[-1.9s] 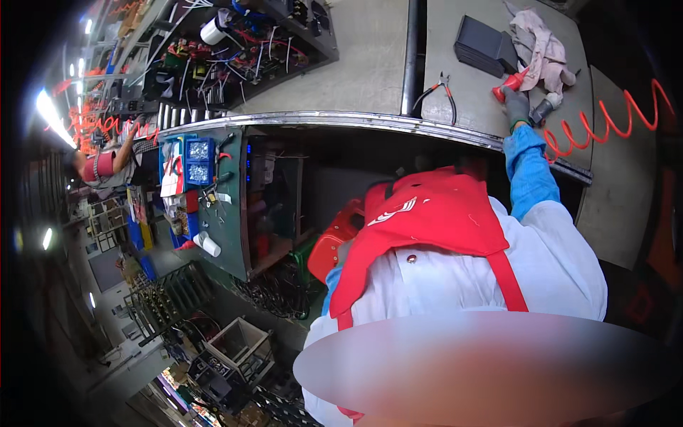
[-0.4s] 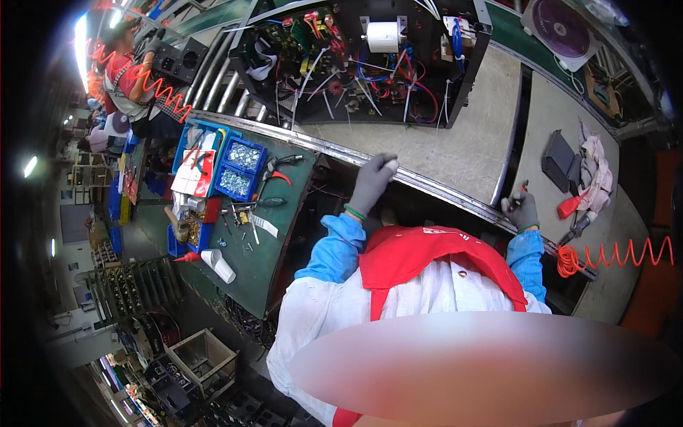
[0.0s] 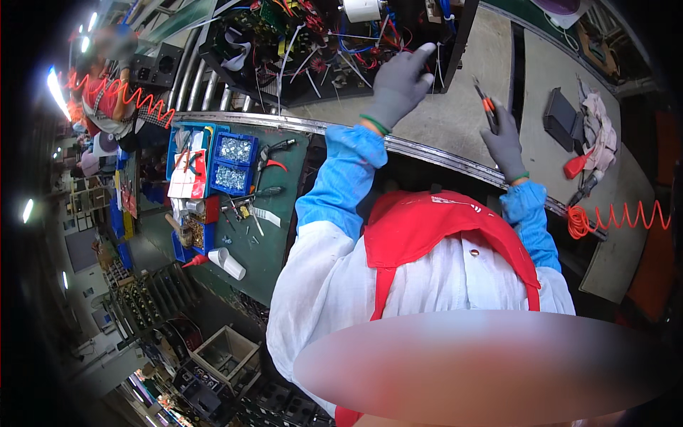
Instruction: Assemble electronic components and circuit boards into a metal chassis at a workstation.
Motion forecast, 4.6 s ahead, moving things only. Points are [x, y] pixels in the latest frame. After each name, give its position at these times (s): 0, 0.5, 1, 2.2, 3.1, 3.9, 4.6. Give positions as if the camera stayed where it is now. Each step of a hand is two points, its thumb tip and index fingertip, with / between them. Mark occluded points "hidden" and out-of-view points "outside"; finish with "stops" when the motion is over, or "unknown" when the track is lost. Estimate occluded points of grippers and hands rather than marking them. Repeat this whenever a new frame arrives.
orange and black handled cutting pliers: [487, 105] [448, 76] [449, 75] hidden [419, 83] [403, 72] [390, 63]
left hand: [427, 75]/[429, 51] [438, 74]/[443, 62] [437, 73]/[439, 64] [436, 99]/[448, 88] [391, 92]/[394, 77] [384, 81]/[386, 73] [382, 59]/[381, 48]
right hand: [482, 129]/[494, 100] [446, 107]/[468, 72] [453, 102]/[466, 72] unknown

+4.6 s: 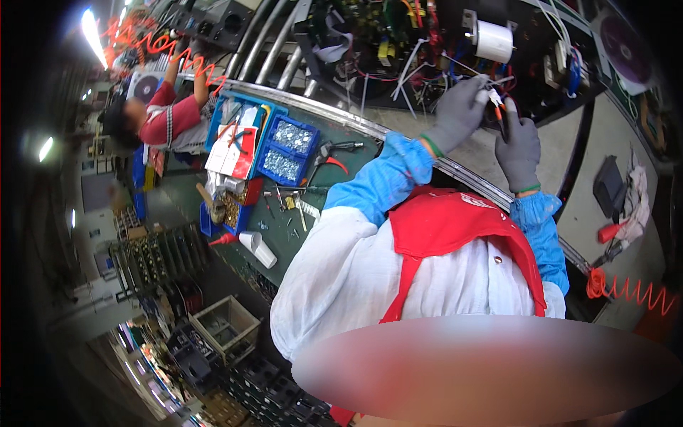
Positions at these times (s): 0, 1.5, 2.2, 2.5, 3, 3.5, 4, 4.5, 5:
orange and black handled cutting pliers: [499, 109] [480, 114] [469, 106] [475, 107] [475, 104] [495, 118] [478, 92] [467, 86] [471, 89]
bunch of white cable tie offcuts: hidden [449, 75] [456, 102] [459, 101] [463, 102] [435, 85] [458, 89] [452, 88] [448, 91]
left hand: [485, 95]/[484, 82] [453, 82]/[451, 66] [461, 103]/[462, 95] [463, 103]/[465, 93] [467, 103]/[470, 95] [439, 81]/[434, 69] [455, 87]/[462, 75] [457, 86]/[458, 75] [453, 87]/[454, 76]
right hand: [504, 133]/[506, 99] [489, 140]/[491, 99] [470, 128]/[478, 93] [474, 131]/[486, 97] [475, 128]/[484, 94] [496, 143]/[504, 107] [483, 115]/[492, 78] [464, 108]/[478, 75] [474, 110]/[476, 80]

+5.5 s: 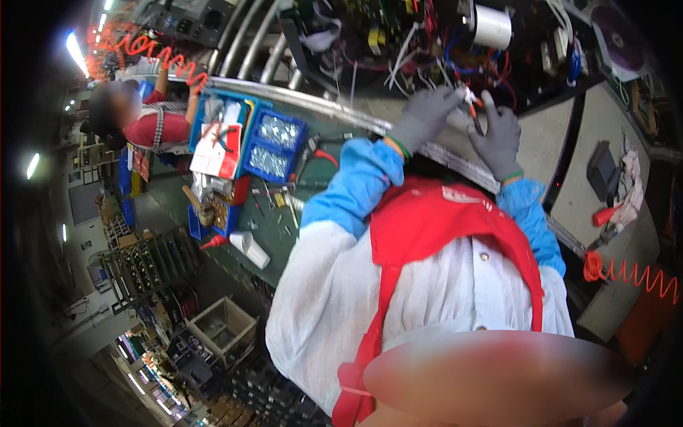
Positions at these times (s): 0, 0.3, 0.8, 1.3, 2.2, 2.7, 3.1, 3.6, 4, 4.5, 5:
orange and black handled cutting pliers: [474, 105] [462, 93] [456, 90] [457, 93] [437, 74] [452, 66] [444, 58] [449, 62] [397, 15] outside outside
bunch of white cable tie offcuts: [457, 101] [450, 94] [447, 91] [421, 88] [384, 63] [410, 65] [426, 69] [403, 57] [299, 47] outside outside
left hand: [445, 108]/[461, 92] [442, 98]/[453, 86] [450, 91]/[453, 80] [425, 91]/[425, 82] [397, 57]/[405, 53] [410, 60]/[410, 36] [427, 60]/[434, 48] [406, 48]/[409, 39] [306, 29]/[297, 16] outside outside
right hand: [474, 127]/[485, 92] [461, 117]/[475, 82] [451, 109]/[470, 77] [458, 117]/[465, 85] [440, 98]/[436, 79] [453, 98]/[468, 52] [445, 89]/[462, 44] [458, 88]/[458, 47] [421, 43]/outside outside [382, 2]/outside

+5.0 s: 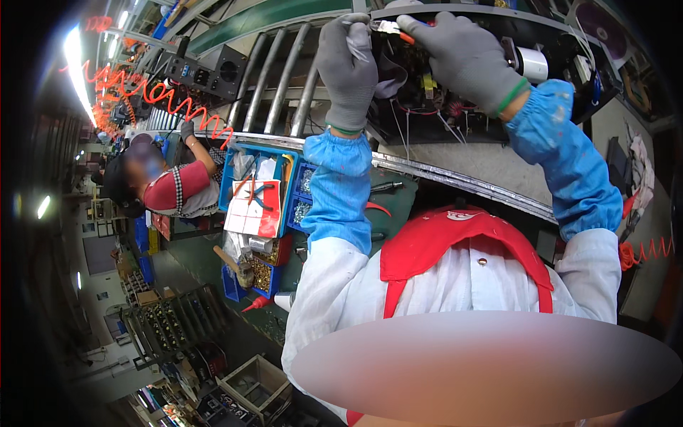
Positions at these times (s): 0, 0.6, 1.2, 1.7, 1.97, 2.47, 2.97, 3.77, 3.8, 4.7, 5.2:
orange and black handled cutting pliers: [403, 35] [474, 148] [457, 139] [482, 146] [478, 144] [478, 141] [492, 137] [496, 126] [496, 126] [487, 158] [471, 155]
bunch of white cable tie offcuts: [361, 41] [454, 154] [448, 146] [454, 147] [470, 146] [466, 140] [467, 123] [475, 123] [475, 123] [451, 158] [464, 163]
left hand: [359, 25]/[362, 22] [445, 152]/[459, 131] [449, 142]/[456, 128] [455, 138]/[459, 126] [464, 140]/[475, 126] [469, 134]/[472, 126] [474, 130]/[482, 132] [477, 127]/[485, 132] [478, 127]/[487, 133] [451, 155]/[453, 140] [461, 162]/[467, 151]
right hand: [440, 47]/[407, 19] [476, 166]/[480, 129] [459, 156]/[462, 122] [482, 164]/[489, 132] [476, 159]/[488, 126] [480, 158]/[485, 128] [509, 140]/[476, 132] [505, 132]/[482, 121] [505, 134]/[484, 122] [486, 181]/[494, 151] [466, 170]/[477, 140]

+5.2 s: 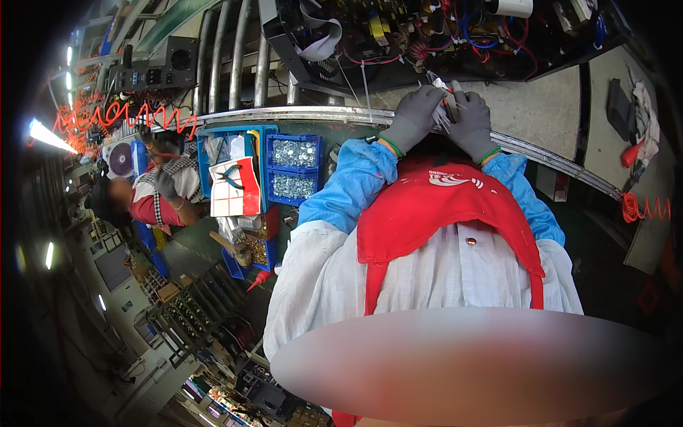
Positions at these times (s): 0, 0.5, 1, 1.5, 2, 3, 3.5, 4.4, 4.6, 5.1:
orange and black handled cutting pliers: [449, 98] [447, 94] [413, 87] [387, 83] [389, 82] [393, 74] [379, 73] [373, 71] [375, 73] [420, 105]
bunch of white cable tie offcuts: [441, 110] [420, 98] [359, 94] [347, 90] [345, 90] [329, 102] [370, 103] [366, 98] [361, 97] [228, 173]
left hand: [438, 109]/[443, 96] [424, 93]/[422, 84] [361, 87]/[367, 84] [347, 82]/[355, 81] [347, 82]/[354, 81] [340, 93]/[346, 89] [367, 93]/[368, 79] [359, 83]/[363, 74] [358, 83]/[362, 75] [221, 141]/[211, 132]
right hand: [446, 115]/[454, 81] [456, 116]/[452, 83] [426, 112]/[420, 77] [402, 102]/[393, 79] [403, 99]/[397, 78] [412, 97]/[399, 61] [396, 92]/[384, 47] [385, 91]/[375, 47] [391, 85]/[378, 49] [434, 118]/[425, 89]

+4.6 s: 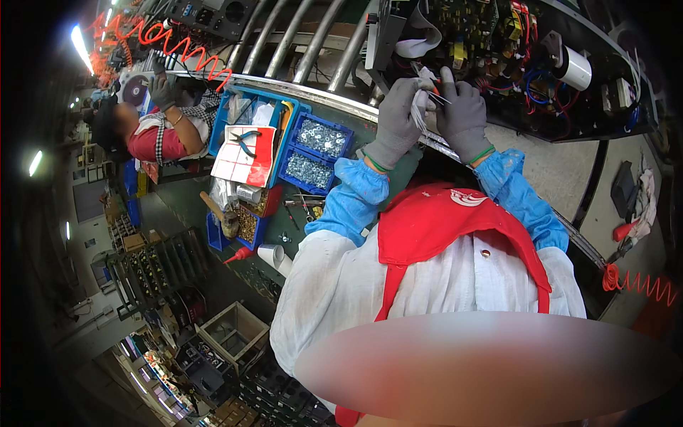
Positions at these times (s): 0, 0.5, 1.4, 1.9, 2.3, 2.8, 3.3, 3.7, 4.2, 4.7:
orange and black handled cutting pliers: [435, 89] [463, 132] [534, 192] [591, 231] [600, 225] stops
red squeeze bottle with nozzle: [622, 232] [622, 232] [622, 232] [622, 232] [622, 232] [615, 233] [645, 240] [660, 205] [652, 204] [664, 153]
black metal chassis with circuit boards and wiring: [521, 70] [521, 70] [521, 70] [544, 77] [541, 74] [537, 70] [545, 80] [537, 63] [523, 53] [518, 61]
bunch of white cable tie offcuts: [422, 105] [288, 118] hidden hidden hidden hidden hidden hidden hidden hidden
left hand: [424, 91]/[429, 86] [296, 84]/[289, 71] [311, 6]/[317, 0] outside outside outside outside [422, 0]/outside stops
right hand: [441, 105]/[443, 69] [467, 148]/[468, 119] [520, 200]/[532, 193] [581, 228]/[587, 233] [607, 215]/[614, 219] [609, 227]/[612, 232] [649, 249]/[641, 233] [659, 223]/[656, 201] [651, 235]/[645, 195] [665, 172]/[658, 139]

